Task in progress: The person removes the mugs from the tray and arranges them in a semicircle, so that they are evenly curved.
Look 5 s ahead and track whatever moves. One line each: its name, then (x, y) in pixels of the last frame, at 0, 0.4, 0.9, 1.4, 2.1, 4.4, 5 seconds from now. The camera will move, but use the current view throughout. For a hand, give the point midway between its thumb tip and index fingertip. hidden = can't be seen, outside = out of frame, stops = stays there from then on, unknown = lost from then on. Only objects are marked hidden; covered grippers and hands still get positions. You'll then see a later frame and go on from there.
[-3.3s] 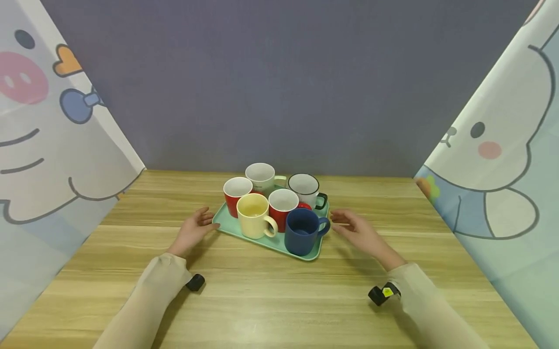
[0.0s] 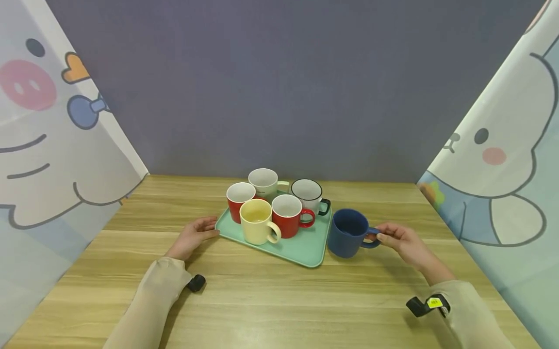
right hand: (378, 240) (377, 244) (378, 246) (378, 234) (357, 202) (330, 205) (337, 198)

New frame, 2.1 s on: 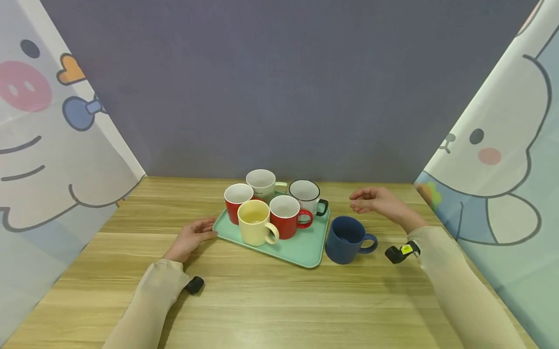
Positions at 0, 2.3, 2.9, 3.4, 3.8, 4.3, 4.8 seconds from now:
white mug with black rim: (304, 197) (308, 199) (313, 195) (330, 194) (349, 196) (361, 206) (364, 213)
right hand: (355, 203) (328, 206) (335, 198) (353, 196) (374, 203) (387, 215) (389, 224)

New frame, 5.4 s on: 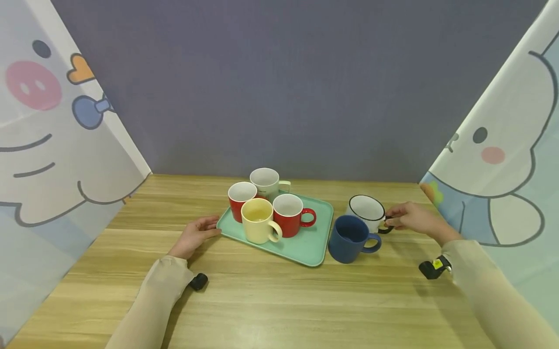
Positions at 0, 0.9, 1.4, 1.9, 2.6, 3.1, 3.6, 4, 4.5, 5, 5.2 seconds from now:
red mug with white inside: (287, 215) (287, 215) (287, 215) (287, 215) (287, 215) (288, 215) (288, 215) (296, 211) (312, 191) (330, 180) (335, 176)
right hand: (389, 224) (393, 202) (365, 191) (330, 202) (307, 213) (306, 218) (307, 218) (317, 213) (333, 195) (350, 187) (356, 183)

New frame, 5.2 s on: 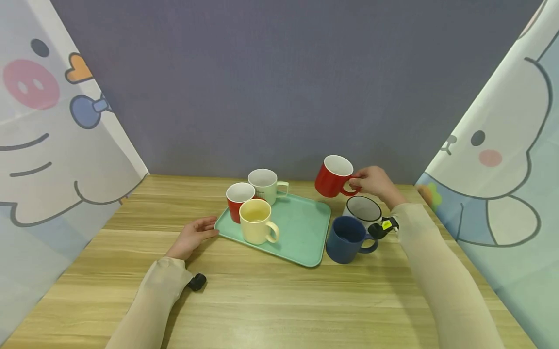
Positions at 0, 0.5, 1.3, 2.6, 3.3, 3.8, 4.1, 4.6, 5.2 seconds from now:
red mug with white inside: (334, 176) (354, 176) (382, 194) (390, 210) stops
right hand: (354, 184) (375, 185) (404, 204) (409, 225) (416, 209) (404, 191) (376, 191) (322, 205) (278, 229)

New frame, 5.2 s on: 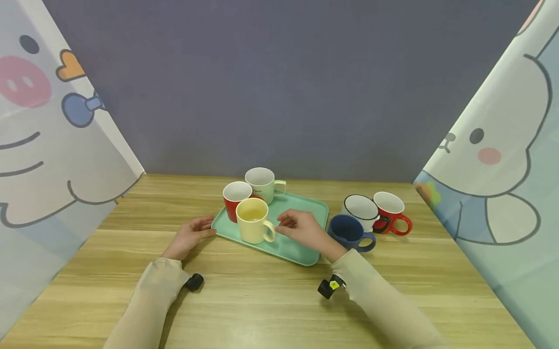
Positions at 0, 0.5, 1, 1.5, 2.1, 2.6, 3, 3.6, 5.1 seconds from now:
pale yellow mug: (252, 221) (253, 221) (252, 221) (259, 220) (282, 198) (313, 182) (338, 188) (379, 188) (434, 213)
right hand: (275, 229) (263, 234) (265, 232) (274, 226) (299, 206) (333, 194) (361, 198) (405, 200) (456, 231)

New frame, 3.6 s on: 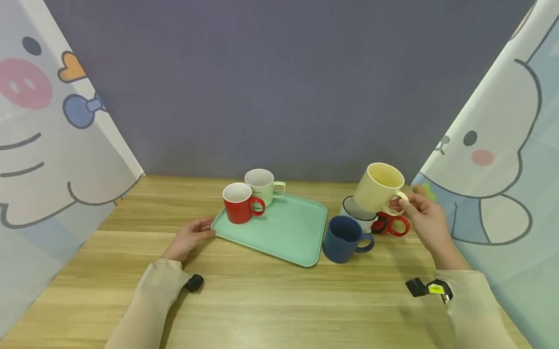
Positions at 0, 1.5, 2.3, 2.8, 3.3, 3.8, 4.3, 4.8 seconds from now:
pale yellow mug: (378, 188) (431, 213) (422, 225) (416, 228) stops
right hand: (402, 200) (452, 230) (446, 240) (439, 246) (438, 251) (446, 231) (410, 210) (354, 202)

